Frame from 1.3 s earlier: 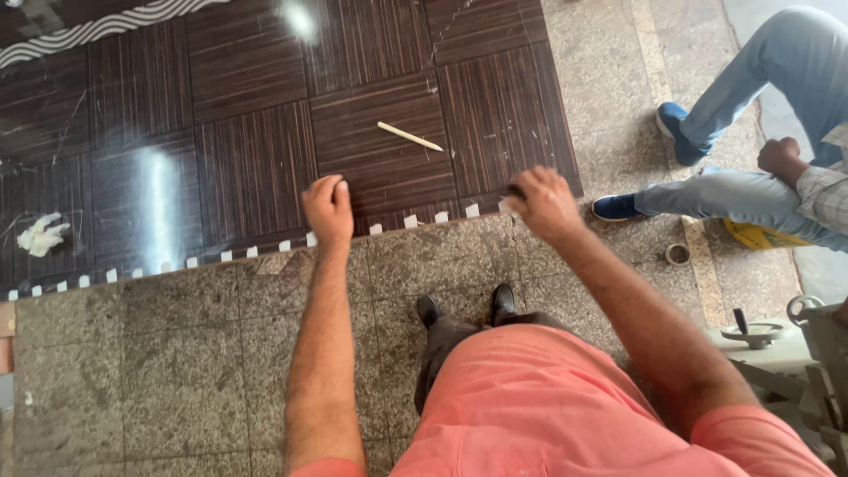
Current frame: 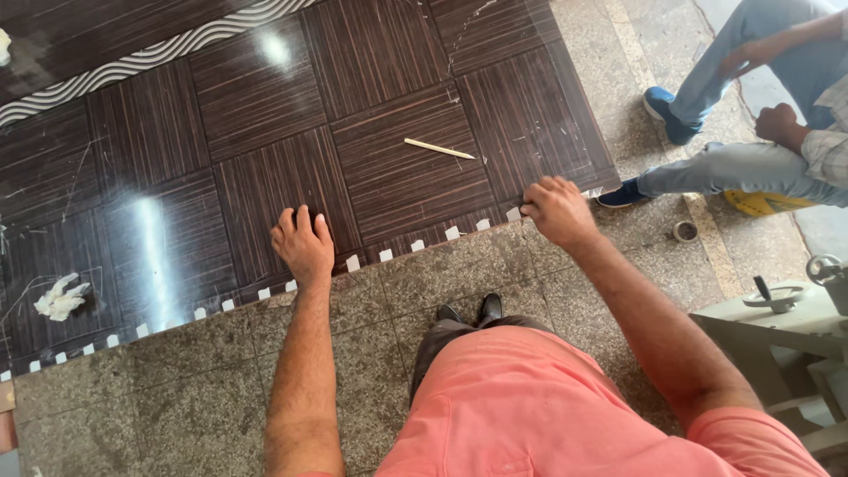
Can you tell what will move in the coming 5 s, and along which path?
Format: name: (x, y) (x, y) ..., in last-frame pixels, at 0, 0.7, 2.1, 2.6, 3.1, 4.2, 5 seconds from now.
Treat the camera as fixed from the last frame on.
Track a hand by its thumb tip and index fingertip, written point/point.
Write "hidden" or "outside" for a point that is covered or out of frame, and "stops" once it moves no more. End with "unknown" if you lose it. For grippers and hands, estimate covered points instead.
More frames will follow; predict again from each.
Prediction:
left hand: (320, 219)/(304, 211) (343, 220)/(329, 218) (333, 209)/(320, 200) (347, 208)/(333, 200) stops
right hand: (522, 208)/(529, 205) (556, 226)/(565, 204) (525, 209)/(529, 192) (550, 210)/(550, 203) (809, 125)/outside (556, 202)/(560, 198) (562, 207)/(560, 195)

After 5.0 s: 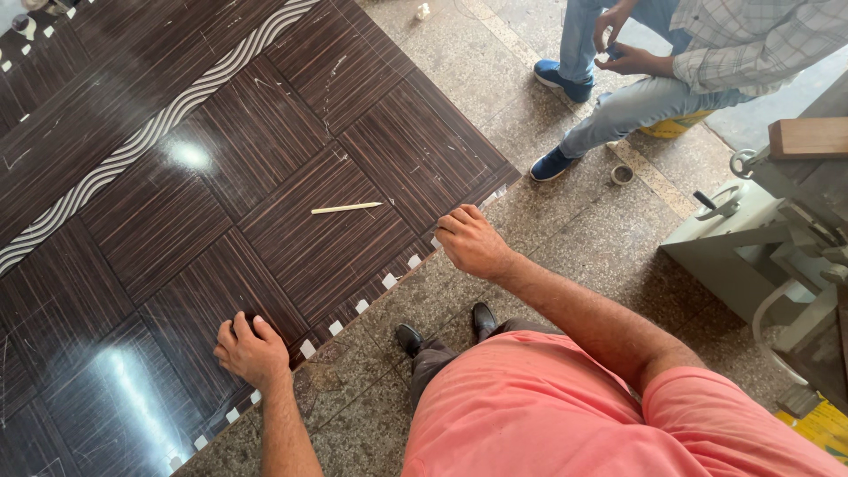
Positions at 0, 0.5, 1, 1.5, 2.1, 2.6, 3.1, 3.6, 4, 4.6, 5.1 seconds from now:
left hand: (258, 321)/(242, 316) (243, 323)/(228, 319) (238, 328)/(222, 324) (238, 327)/(222, 323) (234, 331)/(218, 327) (232, 331)/(216, 328) (216, 346)/(200, 343) (208, 350)/(191, 346) (211, 355)/(194, 352) (216, 350)/(200, 346) (216, 348)/(200, 346)
right hand: (444, 242)/(438, 232) (436, 232)/(434, 223) (408, 266)/(409, 238) (417, 254)/(418, 244) (411, 245)/(418, 243) (413, 240)/(420, 244) (397, 263)/(399, 252) (394, 266)/(399, 264) (391, 269)/(396, 267) (389, 270)/(396, 267) (387, 268)/(390, 258)

